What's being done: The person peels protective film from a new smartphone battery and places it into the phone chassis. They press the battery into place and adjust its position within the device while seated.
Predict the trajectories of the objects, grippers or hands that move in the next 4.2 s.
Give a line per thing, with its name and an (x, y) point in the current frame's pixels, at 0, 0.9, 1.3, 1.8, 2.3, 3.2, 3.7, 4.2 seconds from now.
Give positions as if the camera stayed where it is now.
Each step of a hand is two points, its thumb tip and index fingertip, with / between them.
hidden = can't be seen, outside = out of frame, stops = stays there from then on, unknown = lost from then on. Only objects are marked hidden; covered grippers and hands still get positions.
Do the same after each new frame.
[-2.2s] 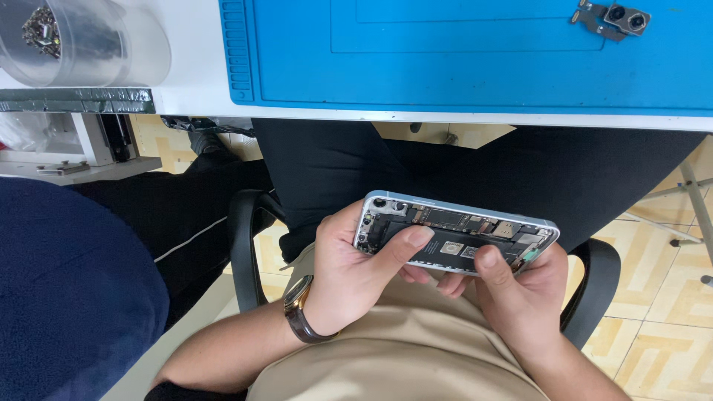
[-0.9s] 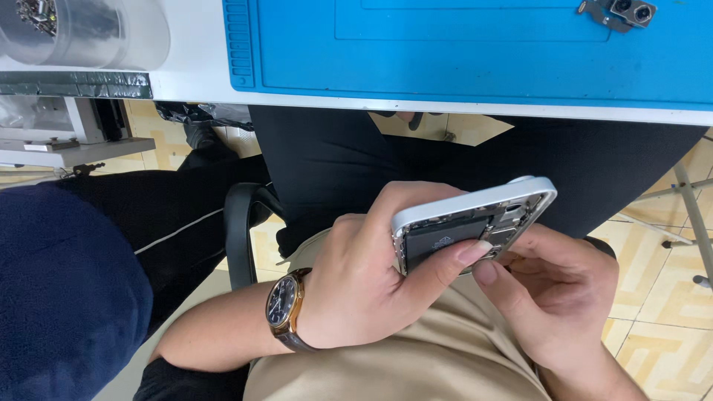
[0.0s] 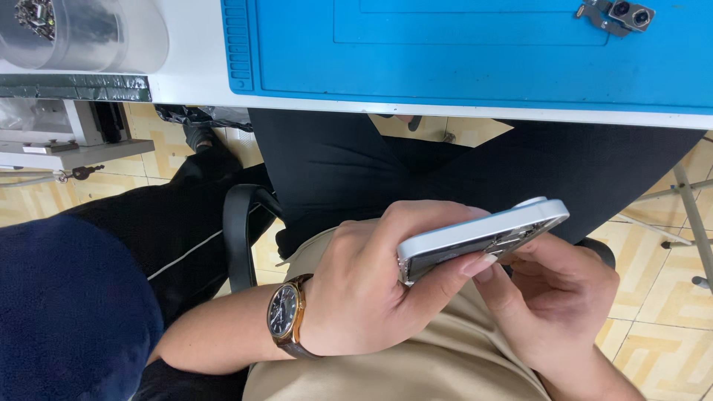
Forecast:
open smartphone chassis with battery: (481, 242) (458, 215) (463, 219) (457, 198) (455, 196) (464, 206) (451, 183) (466, 191)
left hand: (474, 271)/(461, 215) (468, 225)/(445, 180) (468, 241)/(447, 191) (445, 196)/(449, 152) (442, 203)/(441, 156) (455, 224)/(443, 186) (435, 208)/(416, 154) (454, 228)/(428, 161)
right hand: (480, 264)/(480, 251) (477, 253)/(472, 242) (476, 248)/(473, 250) (490, 228)/(487, 218) (462, 254)/(486, 207) (472, 274)/(502, 222) (484, 252)/(550, 202) (512, 219)/(527, 214)

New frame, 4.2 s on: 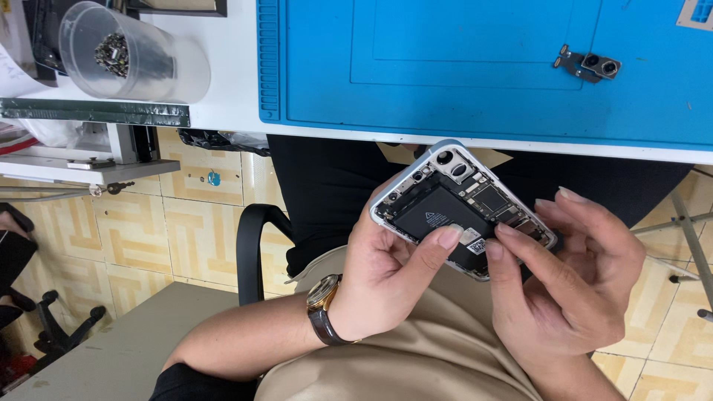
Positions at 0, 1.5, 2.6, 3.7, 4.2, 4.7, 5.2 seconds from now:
open smartphone chassis with battery: (459, 212) (464, 225) (455, 207) (467, 215) (514, 328) outside (401, 325)
left hand: (448, 244)/(426, 185) (465, 254)/(457, 200) (440, 223)/(438, 204) (452, 225)/(457, 215) (456, 352)/(462, 333) outside (282, 352)/(384, 200)
right hand: (501, 238)/(512, 233) (507, 242)/(519, 241) (513, 266)/(533, 224) (499, 258)/(535, 217) (581, 387)/(636, 314) outside (496, 379)/(457, 291)

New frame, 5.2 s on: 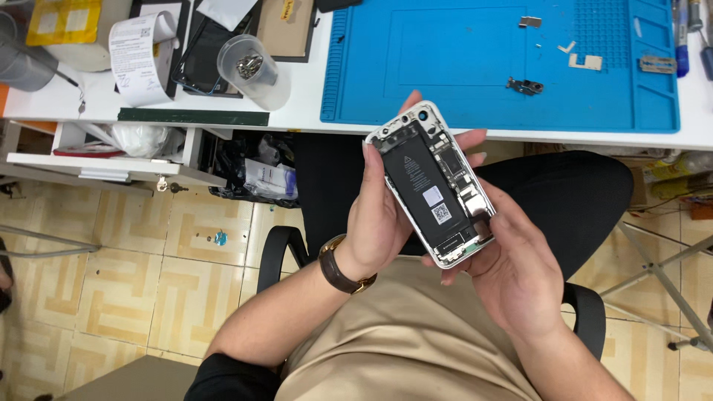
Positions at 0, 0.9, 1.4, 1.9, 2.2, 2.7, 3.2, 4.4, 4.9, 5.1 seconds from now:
open smartphone chassis with battery: (431, 185) (417, 222) (434, 231) (437, 233) (442, 235) (440, 237) (440, 238) (458, 290) stops
left hand: (370, 152)/(420, 99) (409, 192)/(419, 144) (405, 197)/(428, 163) (400, 206)/(425, 163) (393, 207)/(433, 175) (394, 209)/(429, 175) (396, 215)/(428, 181) (458, 312)/(479, 255) stops
right hand: (498, 223)/(464, 188) (416, 259)/(425, 244) (431, 271)/(439, 249) (436, 271)/(445, 247) (438, 272)/(447, 250) (435, 274)/(447, 251) (435, 274)/(446, 254) (467, 272)/(475, 256) (467, 280)/(472, 244) (466, 282)/(470, 246)

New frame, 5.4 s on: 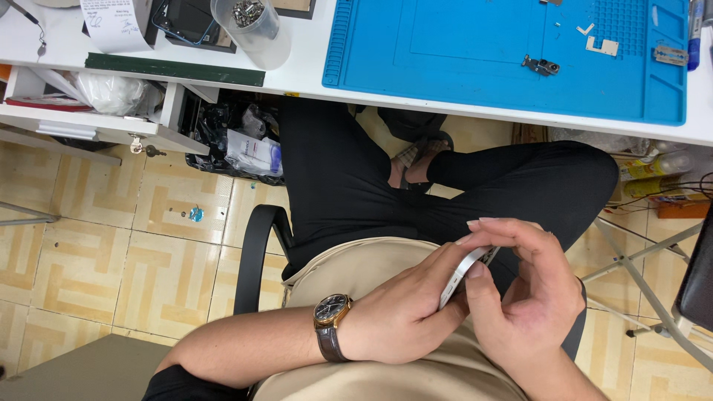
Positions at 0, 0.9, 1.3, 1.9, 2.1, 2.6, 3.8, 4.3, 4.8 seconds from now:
open smartphone chassis with battery: (469, 276) (461, 286) (462, 287) (462, 307) (468, 320) (476, 324) (455, 306) stops
left hand: (473, 299)/(497, 242) (472, 300)/(499, 263) (471, 298)/(499, 268) (468, 312)/(495, 289) (472, 322)/(494, 313) (483, 328)/(511, 301) (453, 268)/(473, 259) (451, 262)/(473, 254) (461, 276)/(471, 234)
right hand: (483, 264)/(489, 231) (486, 263)/(474, 249) (488, 256)/(473, 250) (507, 294)/(527, 246) (517, 304)/(524, 260) (514, 294)/(518, 272) (488, 275)/(494, 263) (504, 277)/(492, 255) (496, 284)/(490, 254)

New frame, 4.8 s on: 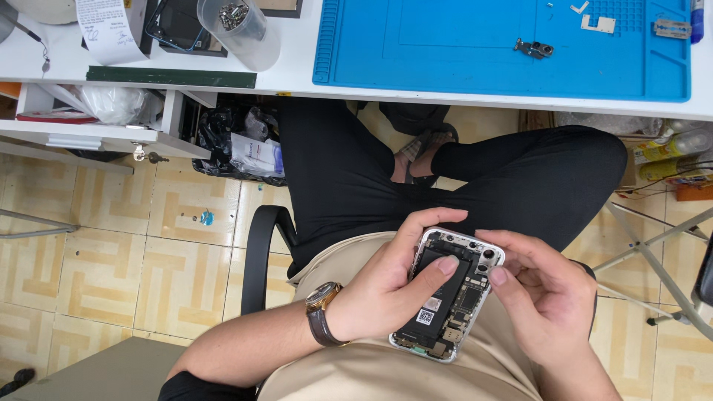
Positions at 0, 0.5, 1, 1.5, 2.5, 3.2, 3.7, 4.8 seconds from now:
open smartphone chassis with battery: (446, 294) (454, 297) (456, 298) (457, 300) (458, 296) (462, 302) (459, 297) (463, 302)
left hand: (452, 267)/(463, 224) (470, 291)/(477, 227) (474, 293)/(484, 226) (472, 297)/(484, 234) (467, 293)/(473, 233) (476, 300)/(479, 250) (465, 297)/(476, 222) (474, 303)/(481, 239)
right hand: (491, 274)/(485, 243) (489, 289)/(483, 246) (498, 293)/(486, 248) (495, 298)/(484, 255) (492, 294)/(484, 250) (495, 304)/(491, 261) (483, 296)/(484, 247) (490, 301)/(486, 254)

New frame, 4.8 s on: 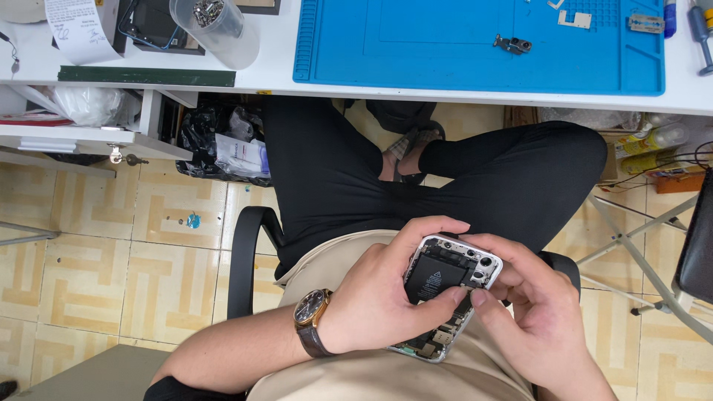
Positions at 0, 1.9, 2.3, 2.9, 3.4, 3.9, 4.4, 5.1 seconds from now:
open smartphone chassis with battery: (446, 297) (175, 202) (86, 230) (293, 219) (330, 221) (308, 200) (303, 201) (213, 180)
left hand: (456, 297)/(461, 234) (119, 210)/(172, 148) (27, 259)/(95, 171) (254, 217)/(340, 221) (281, 211)/(376, 205) (277, 186)/(341, 185) (268, 189)/(339, 201) (163, 182)/(225, 141)
right hand: (472, 295)/(468, 248) (433, 186)/(432, 149) (417, 190)/(413, 153) (287, 239)/(283, 122) (309, 193)/(322, 166) (290, 230)/(292, 131) (314, 243)/(314, 129) (405, 199)/(405, 190)

